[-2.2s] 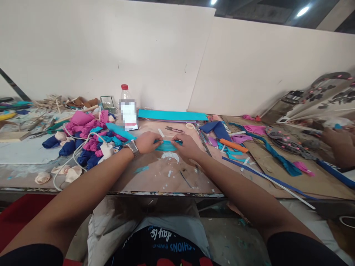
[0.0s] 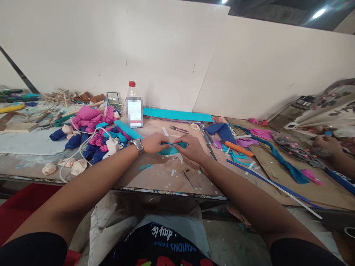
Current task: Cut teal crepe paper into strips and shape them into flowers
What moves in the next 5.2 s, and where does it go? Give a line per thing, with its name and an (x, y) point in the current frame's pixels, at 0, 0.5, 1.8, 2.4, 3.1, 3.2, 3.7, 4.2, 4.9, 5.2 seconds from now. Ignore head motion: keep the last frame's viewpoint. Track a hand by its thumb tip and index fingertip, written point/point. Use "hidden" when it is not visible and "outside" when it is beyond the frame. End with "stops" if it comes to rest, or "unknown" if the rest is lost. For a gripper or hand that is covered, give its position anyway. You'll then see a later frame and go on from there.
left hand: (172, 146)/(162, 148) (169, 144)/(166, 149) (172, 145)/(170, 147) (173, 145)/(170, 147) (173, 147)/(170, 148) (173, 147)/(170, 149) (173, 148)/(170, 150) (172, 147)/(170, 149) (162, 142)/(166, 142) (159, 138)/(162, 140)

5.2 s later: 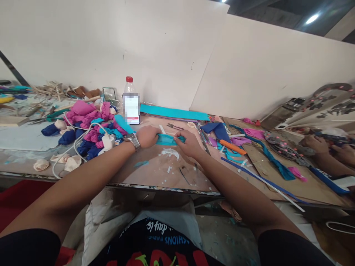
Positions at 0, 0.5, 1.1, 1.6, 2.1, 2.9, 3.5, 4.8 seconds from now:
teal crepe paper strip: (166, 140) (169, 147) (167, 145) (167, 144) (167, 144) (167, 148) (168, 136) (169, 145)
left hand: (156, 136)/(159, 137) (168, 144)/(166, 144) (166, 142)/(163, 144) (165, 141)/(163, 143) (166, 142)/(163, 143) (167, 144)/(165, 146) (161, 135)/(160, 138) (166, 145)/(158, 145)
right hand: (175, 138)/(175, 139) (170, 143)/(171, 144) (171, 141)/(171, 143) (172, 141)/(172, 142) (171, 141)/(171, 142) (168, 145)/(168, 142) (178, 132)/(182, 121) (176, 135)/(175, 142)

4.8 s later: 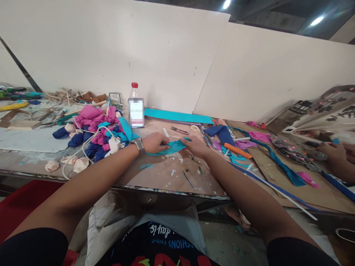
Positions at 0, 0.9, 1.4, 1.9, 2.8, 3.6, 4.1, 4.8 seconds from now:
left hand: (169, 148)/(162, 148) (176, 148)/(168, 150) (175, 148)/(167, 149) (176, 148)/(170, 150) unknown
right hand: (180, 138)/(178, 145) (179, 140)/(179, 144) (183, 135)/(180, 142) (181, 136)/(179, 143) (179, 141)/(179, 145) (177, 145)/(177, 146) (179, 144)/(177, 144) (181, 139)/(178, 138)

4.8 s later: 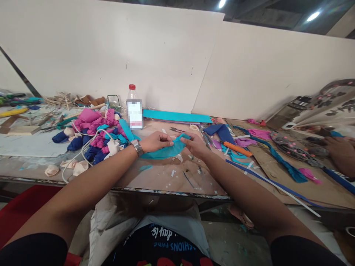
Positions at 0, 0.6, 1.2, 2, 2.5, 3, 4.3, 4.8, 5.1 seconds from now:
teal crepe paper strip: (169, 151) (169, 151) (169, 149) (169, 148) (169, 147) (172, 142) (171, 137) (171, 142) (171, 148)
left hand: (175, 144)/(172, 147) (175, 146)/(171, 150) (176, 142)/(172, 145) (175, 141)/(170, 146) (176, 139)/(170, 144) (174, 141)/(170, 145) (167, 143)/(171, 135) (169, 140)/(169, 139) (165, 142)/(165, 144)
right hand: (180, 139)/(177, 138) (181, 137)/(179, 138) (178, 140)/(175, 142) (174, 148)/(175, 149) (174, 149)/(175, 152) (174, 146)/(176, 148) (175, 142)/(175, 143) (172, 150)/(175, 152) (189, 160)/(189, 168)

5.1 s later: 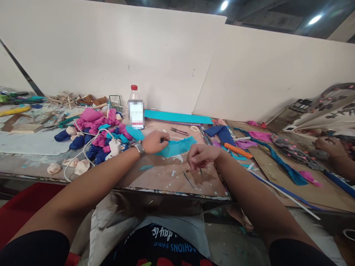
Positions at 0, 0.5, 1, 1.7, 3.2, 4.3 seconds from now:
teal crepe paper strip: (172, 149) (172, 157) (172, 153) (170, 156) (165, 155) (171, 153)
left hand: (166, 143)/(166, 145) (167, 147)/(168, 149) (172, 148)/(173, 149) (173, 149)/(170, 154) (177, 144)/(170, 149) (176, 148)/(175, 149)
right hand: (190, 160)/(189, 168) (177, 150)/(177, 153) (177, 152)/(178, 153) (175, 150)/(175, 151) (176, 146)/(176, 146) (177, 145)/(178, 148)

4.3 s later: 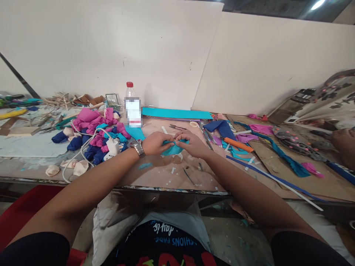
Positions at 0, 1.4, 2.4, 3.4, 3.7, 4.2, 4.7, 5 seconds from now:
teal crepe paper strip: (170, 150) (163, 154) (166, 151) (172, 150) stops
left hand: (174, 145)/(174, 145) (173, 147)/(170, 150) (174, 144)/(171, 148) (176, 144)/(174, 147) (176, 145)/(175, 146) (172, 148)/(170, 148) (175, 153)/(171, 149) (171, 153)/(166, 150)

